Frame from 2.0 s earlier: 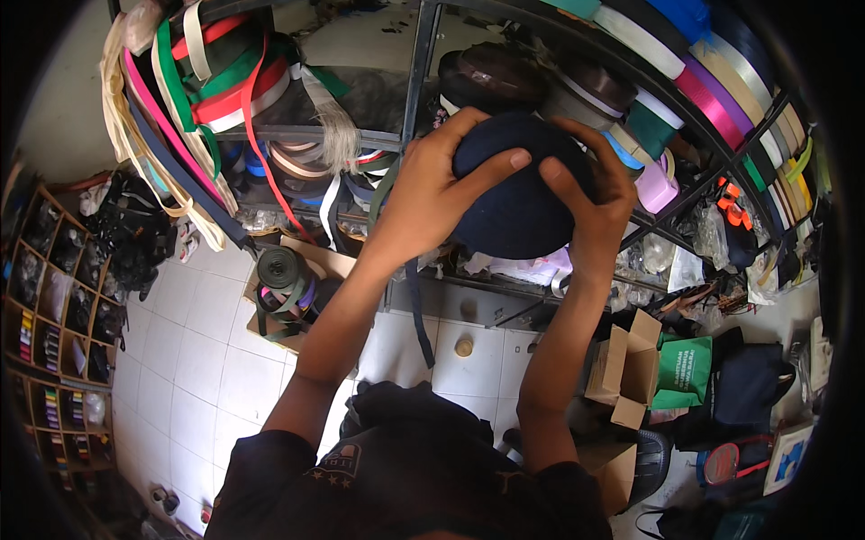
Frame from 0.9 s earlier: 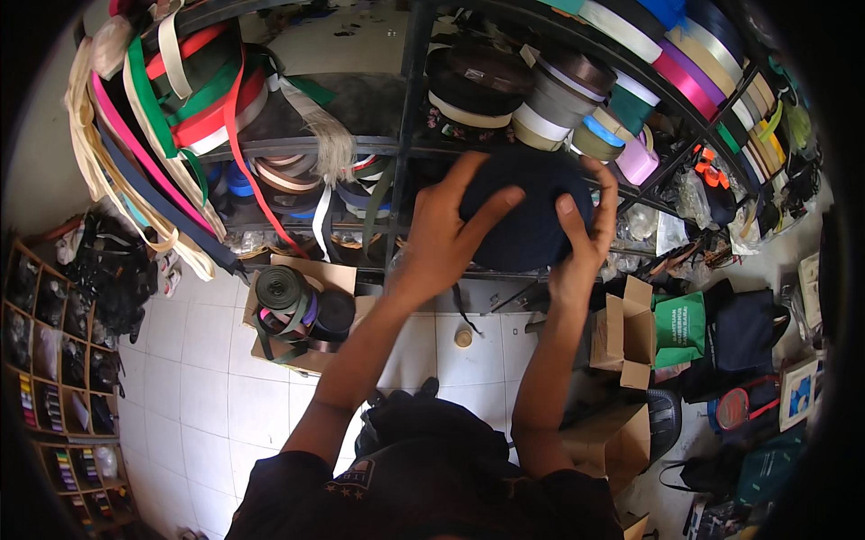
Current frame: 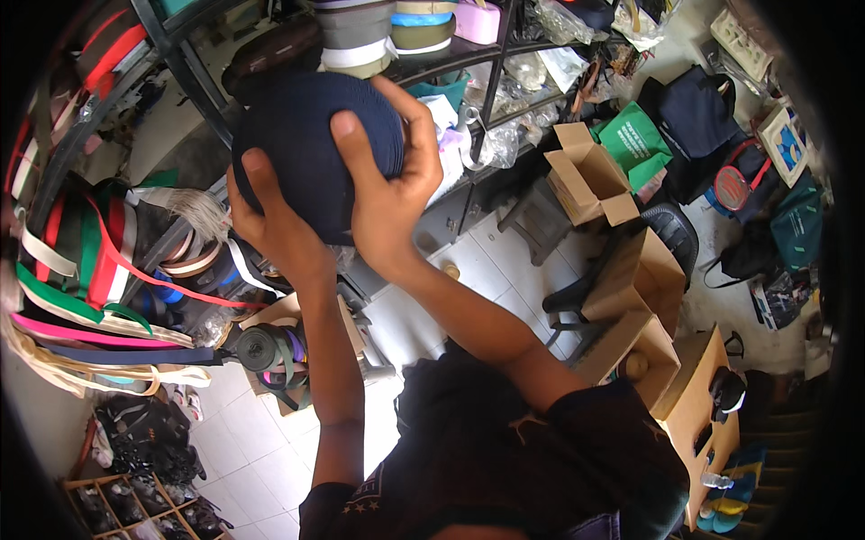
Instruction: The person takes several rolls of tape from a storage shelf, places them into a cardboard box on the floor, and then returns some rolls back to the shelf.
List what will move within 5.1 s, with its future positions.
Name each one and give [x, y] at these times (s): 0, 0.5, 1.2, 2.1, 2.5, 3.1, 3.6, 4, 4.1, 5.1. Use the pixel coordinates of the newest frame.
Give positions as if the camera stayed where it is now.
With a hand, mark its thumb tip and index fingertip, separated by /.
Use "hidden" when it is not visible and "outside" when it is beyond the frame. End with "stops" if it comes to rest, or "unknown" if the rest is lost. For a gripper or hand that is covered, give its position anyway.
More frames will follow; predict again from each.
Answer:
navy blue webbing roll: [319, 155] [302, 128] [280, 37] [284, 38] [277, 35] stops
left hand: [243, 148]/[262, 138] [268, 110]/[260, 104] [242, 27]/[230, 40] [284, 19]/[271, 13] [282, 13]/[266, 18] [552, 260]/[547, 261] [602, 372]/[598, 370] [612, 380]/[620, 361] [610, 378]/[621, 358] [629, 386]/[637, 356]
right hand: [325, 126]/[370, 87] [321, 87]/[332, 68] [303, 76]/[322, 20] [290, 51]/[313, 34] [331, 94]/[345, 82] [530, 272]/[533, 270] [587, 374]/[583, 375] [589, 389]/[585, 391] [593, 383]/[588, 388] [623, 393]/[618, 404]

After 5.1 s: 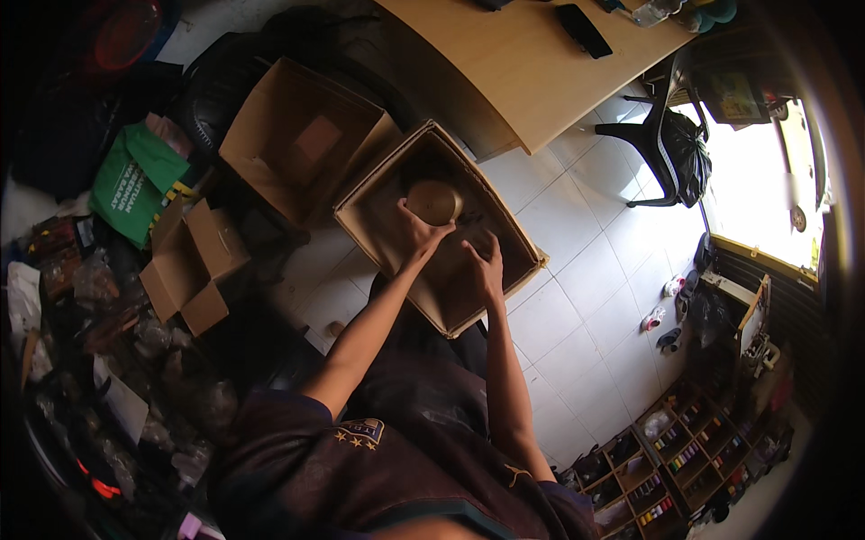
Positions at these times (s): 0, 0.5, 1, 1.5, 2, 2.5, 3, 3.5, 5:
tan webbing roll: [432, 204] [425, 297] [371, 445] [395, 504] [430, 513] outside outside outside outside
left hand: [455, 219]/[408, 193] [411, 309]/[384, 291] [371, 463]/[356, 450] [397, 520]/[387, 508] [432, 531]/[397, 523] outside outside outside outside
right hand: [464, 244]/[481, 231] [431, 287]/[420, 264] [345, 448]/[342, 435] [364, 512]/[370, 494] [398, 521]/[382, 494] outside outside outside outside

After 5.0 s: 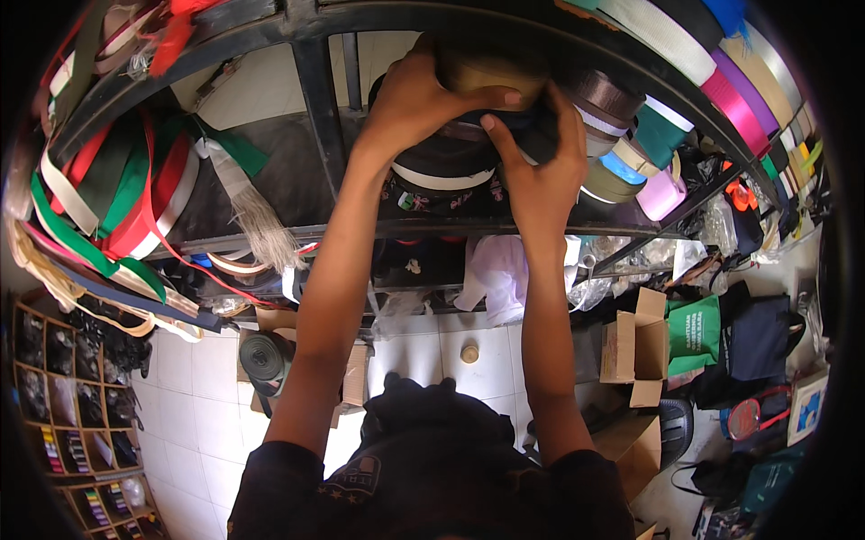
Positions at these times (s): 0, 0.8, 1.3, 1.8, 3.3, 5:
tan webbing roll: [492, 74] [502, 82] [509, 60] stops
teal green webbing roll: [552, 520] [552, 520] [552, 520] [552, 520] hidden [587, 532]
left hand: [517, 104]/[473, 49] [490, 101]/[458, 55] [550, 380]/[552, 379] [558, 507]/[556, 505] [560, 520]/[563, 514] [589, 525]/[600, 503]
right hand: [490, 123]/[553, 84] [518, 156]/[552, 144] [540, 392]/[551, 387] [530, 502]/[534, 500] [557, 521]/[550, 528] outside/[591, 531]

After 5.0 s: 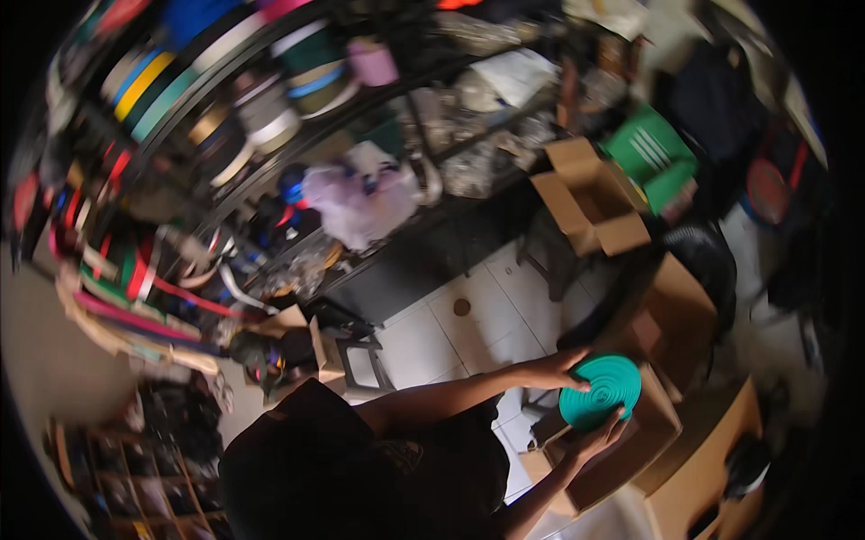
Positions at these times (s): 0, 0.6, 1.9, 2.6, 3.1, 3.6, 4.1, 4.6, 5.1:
teal green webbing roll: [600, 393] [215, 270] [170, 155] stops
dark brown webbing roll: hidden hidden hidden hidden [594, 410] [594, 410] [582, 399] [569, 402] [584, 402]
left hand: [588, 382]/[593, 346] [211, 278]/[221, 267] [170, 164]/[158, 154] [220, 244]/[215, 234] [456, 368]/[463, 363] [565, 435]/[573, 426] [569, 400]/[577, 384] [572, 400]/[577, 392] [585, 401]/[590, 389]
right hand: [626, 400]/[623, 388] [251, 259]/[262, 223] [178, 158]/[197, 115] [259, 239]/[260, 230] [488, 385]/[500, 380] [580, 443]/[585, 443] [570, 423]/[578, 422] [564, 411]/[569, 419] [585, 407]/[594, 414]

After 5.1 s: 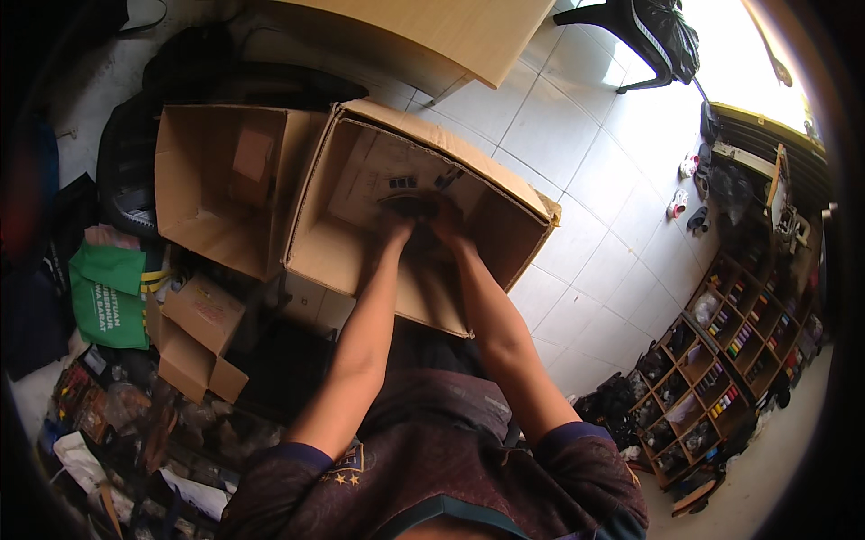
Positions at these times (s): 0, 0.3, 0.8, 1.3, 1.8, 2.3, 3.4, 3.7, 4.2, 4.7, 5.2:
dark brown webbing roll: [412, 216] [419, 205] [476, 294] [465, 446] [506, 506] [502, 523] outside outside outside outside outside
left hand: [411, 213]/[392, 203] [417, 212]/[392, 202] [446, 291]/[427, 263] [451, 477]/[440, 460] [519, 523]/[507, 522] [518, 531]/[510, 532] outside outside outside [515, 475]/[514, 472] [513, 471]/[516, 468]
right hand: [418, 215]/[423, 192] [429, 208]/[436, 187] [456, 284]/[440, 254] [448, 468]/[438, 454] [493, 528]/[485, 519] [488, 537]/[484, 530] outside outside [467, 511]/[465, 507] [500, 481]/[489, 480] [502, 471]/[489, 470]

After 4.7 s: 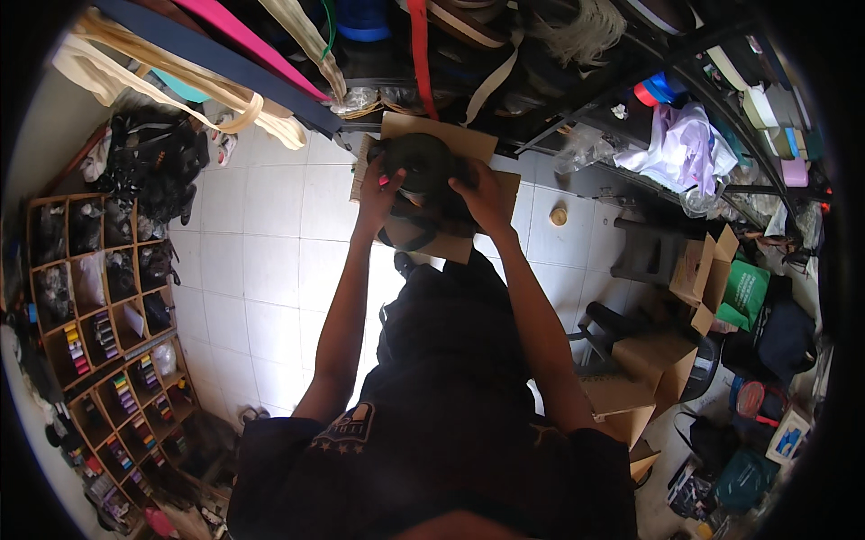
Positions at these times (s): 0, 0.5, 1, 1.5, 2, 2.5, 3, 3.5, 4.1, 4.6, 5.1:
olive green webbing roll: [419, 163] [420, 164] [426, 171] [433, 178] [430, 167] [481, 134] [514, 165] [551, 118] [572, 128] [606, 111] outside
left hand: [402, 170]/[384, 151] [407, 173]/[386, 162] [418, 170]/[403, 163] [436, 174]/[420, 152] [424, 152]/[415, 130] [470, 153]/[451, 123] [473, 152]/[472, 123] [527, 151]/[499, 110] [542, 72]/[540, 65] [556, 40]/[537, 19] outside
right hand: [454, 176]/[467, 160] [437, 174]/[449, 155] [448, 175]/[456, 157] [469, 180]/[481, 171] [475, 151]/[476, 142] [522, 142]/[538, 123] [538, 129]/[544, 101] [597, 137]/[613, 122] [622, 101]/[629, 76] [661, 109]/[672, 82] [615, 35]/[660, 36]

